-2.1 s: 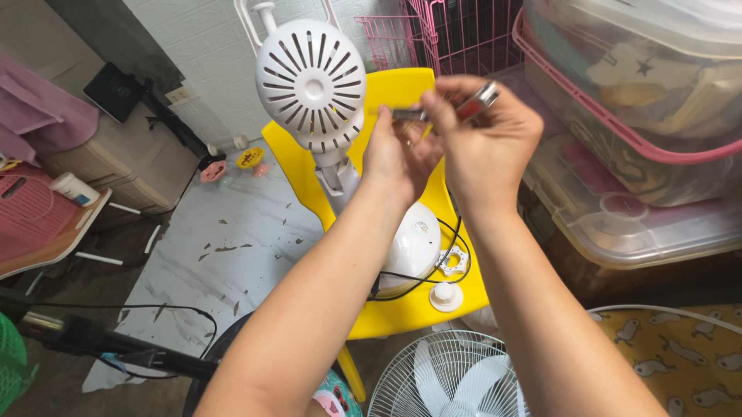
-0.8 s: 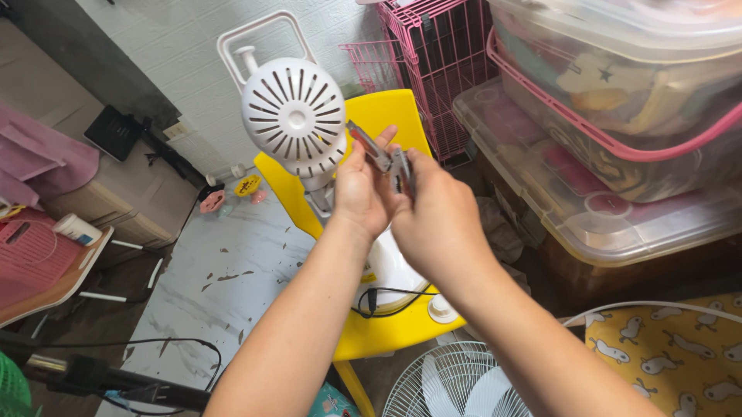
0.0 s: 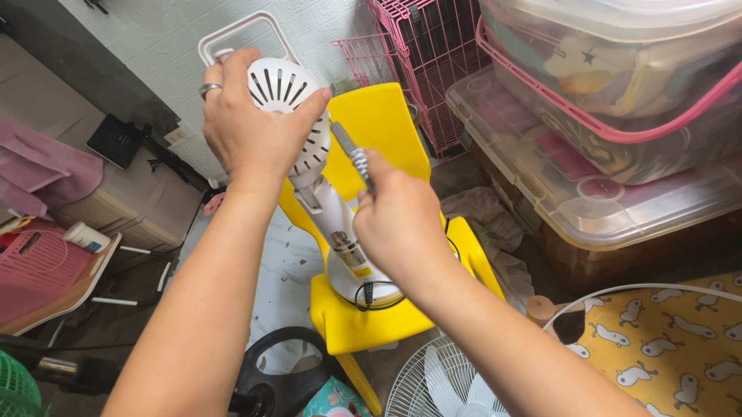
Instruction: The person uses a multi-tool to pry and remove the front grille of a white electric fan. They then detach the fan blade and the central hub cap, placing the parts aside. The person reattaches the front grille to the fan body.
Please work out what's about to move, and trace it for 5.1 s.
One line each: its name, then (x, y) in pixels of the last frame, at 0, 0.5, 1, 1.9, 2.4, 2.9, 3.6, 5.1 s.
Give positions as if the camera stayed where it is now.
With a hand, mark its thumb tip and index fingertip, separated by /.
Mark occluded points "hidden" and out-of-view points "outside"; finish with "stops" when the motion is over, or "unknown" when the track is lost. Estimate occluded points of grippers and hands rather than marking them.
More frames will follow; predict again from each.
left hand: (321, 96)/(259, 59) (316, 103)/(255, 69) (315, 105)/(260, 73) (333, 167)/(368, 191) (354, 139)/(377, 146) (338, 144)/(367, 146) (335, 149)/(357, 154) (329, 141)/(354, 140)
right hand: (365, 187)/(366, 146) (368, 186)/(368, 161) (385, 200)/(360, 163) (366, 186)/(377, 155) (350, 163)/(386, 132) (377, 175)/(388, 184) (386, 192)/(370, 156) (352, 168)/(343, 180)

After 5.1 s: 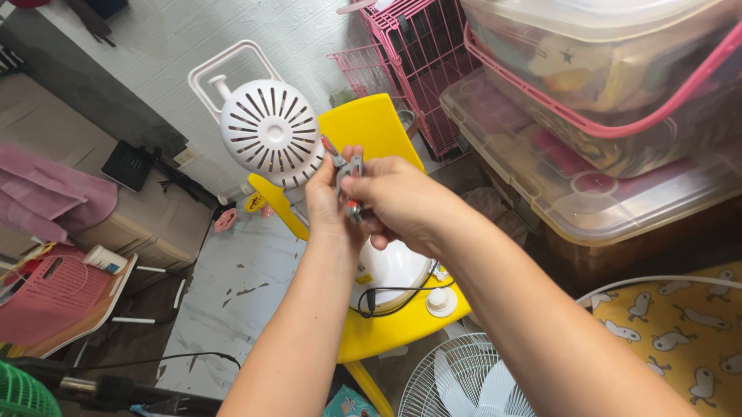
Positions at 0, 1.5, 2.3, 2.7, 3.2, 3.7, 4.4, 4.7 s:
silver and red folding multi-tool: (348, 180) (335, 173) (355, 174) (337, 165) (350, 151) (342, 144) (340, 175) (336, 188)
left hand: (321, 151)/(346, 149) (331, 153)/(348, 161) (336, 153)/(332, 172) (306, 117)/(263, 83) (301, 115)/(272, 88) (300, 116)/(268, 87) (302, 121)/(274, 94) (296, 117)/(266, 91)
right hand: (339, 177)/(334, 188) (355, 211)/(356, 200) (346, 175)/(365, 182) (337, 178)/(340, 155) (334, 177)/(346, 179) (377, 190)/(357, 147) (365, 211)/(354, 197) (366, 214)/(345, 192)

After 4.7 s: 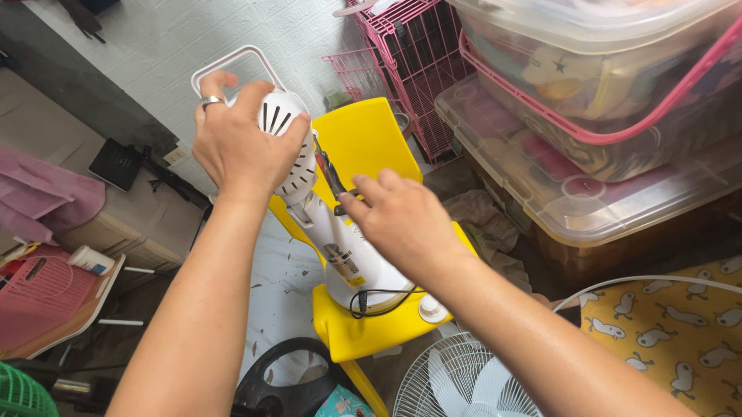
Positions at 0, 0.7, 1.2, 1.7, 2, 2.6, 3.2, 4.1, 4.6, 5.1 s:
silver and red folding multi-tool: (340, 193) (349, 172) (386, 142) (369, 147) (353, 155) (345, 165) (347, 190) (356, 168) (353, 153) (348, 155)
left hand: (301, 121)/(272, 94) (307, 130)/(265, 95) (308, 128)/(267, 93) (309, 126)/(269, 92) (310, 127)/(271, 95) (308, 129)/(272, 96) stops
right hand: (369, 221)/(349, 198) (400, 196)/(377, 173) (398, 168)/(400, 171) (379, 176)/(390, 171) (366, 192)/(379, 177) (391, 185)/(368, 153) (383, 191)/(349, 174) (369, 191)/(378, 184) (347, 141)/(357, 164) (345, 170)/(364, 167)

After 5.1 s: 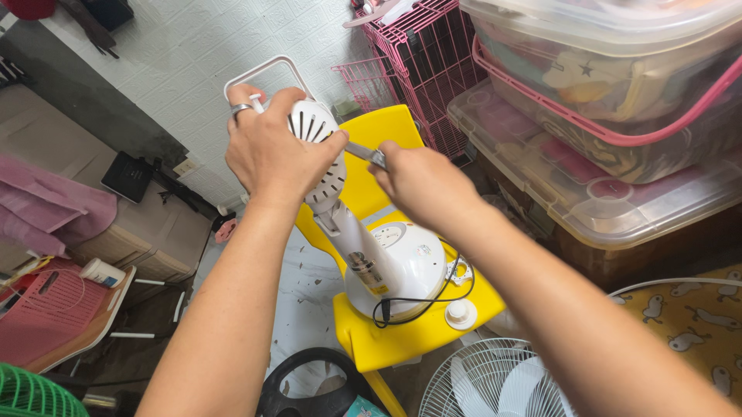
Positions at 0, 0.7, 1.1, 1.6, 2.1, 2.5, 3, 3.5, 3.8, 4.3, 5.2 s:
silver and red folding multi-tool: (374, 158) (366, 174) (369, 173) (365, 167) (389, 189) (381, 185) (377, 193) (379, 188) (383, 187) (399, 167) (387, 186)
left hand: (338, 137)/(305, 107) (340, 139)/(308, 106) (330, 145)/(275, 135) (364, 181)/(392, 171) (364, 188)/(378, 177) (354, 182)/(376, 166) (351, 186)/(370, 191) (354, 189)/(379, 179) (356, 185)/(374, 189) (396, 184)/(374, 200) (337, 132)/(291, 107)
right hand: (372, 173)/(390, 169) (401, 191)/(405, 178) (377, 211)/(411, 196) (396, 199)/(401, 192) (399, 205)/(394, 146) (366, 223)/(363, 201) (383, 266)/(366, 219) (418, 226)/(400, 177) (454, 207)/(409, 170) (450, 184)/(418, 153) (391, 191)/(362, 212)

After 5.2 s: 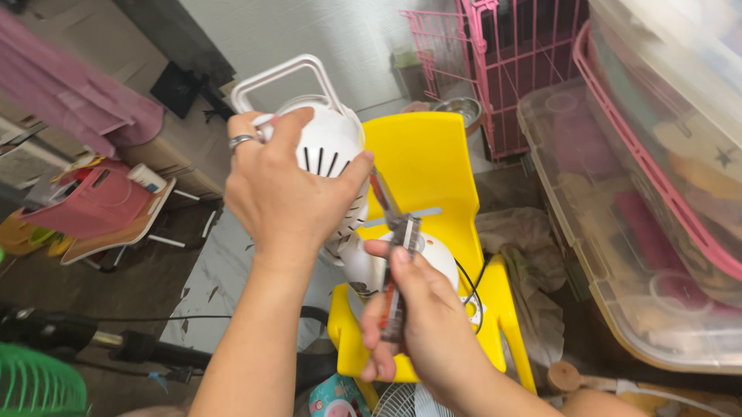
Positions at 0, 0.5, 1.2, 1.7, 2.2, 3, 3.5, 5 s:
silver and red folding multi-tool: (402, 237) (405, 213) (399, 247) (450, 241) (428, 225) (409, 224) (387, 241) (387, 236)
right hand: (401, 254)/(367, 254) (420, 255)/(430, 223) (441, 273)/(427, 223) (444, 252)/(428, 256) (442, 242)/(428, 275) (414, 249)/(398, 234) (378, 274)/(396, 237) (375, 248)/(363, 275)

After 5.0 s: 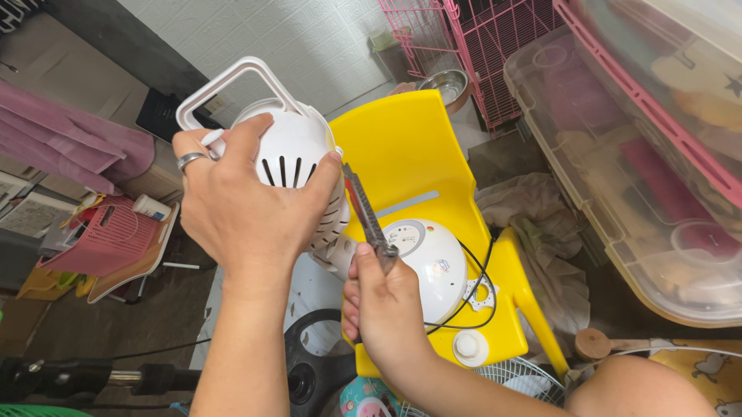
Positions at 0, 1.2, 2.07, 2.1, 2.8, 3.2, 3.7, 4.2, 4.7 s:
silver and red folding multi-tool: (373, 232) (364, 201) (377, 205) (383, 206) (375, 218) (385, 212) (400, 215) (389, 211) (388, 225)
left hand: (328, 159)/(269, 125) (333, 245)/(375, 246) (359, 210)/(390, 194) (357, 209)/(390, 194) (352, 210)/(369, 191) (340, 205)/(375, 216) (357, 206)/(381, 201) (360, 196)/(402, 195) (354, 206)/(375, 198)
right hand: (362, 247)/(355, 277) (405, 237)/(416, 207) (397, 277)/(368, 235) (395, 281)/(364, 242) (399, 285)/(401, 207) (446, 239)/(406, 201) (438, 214)/(451, 150) (408, 297)/(371, 263) (429, 263)/(419, 210)

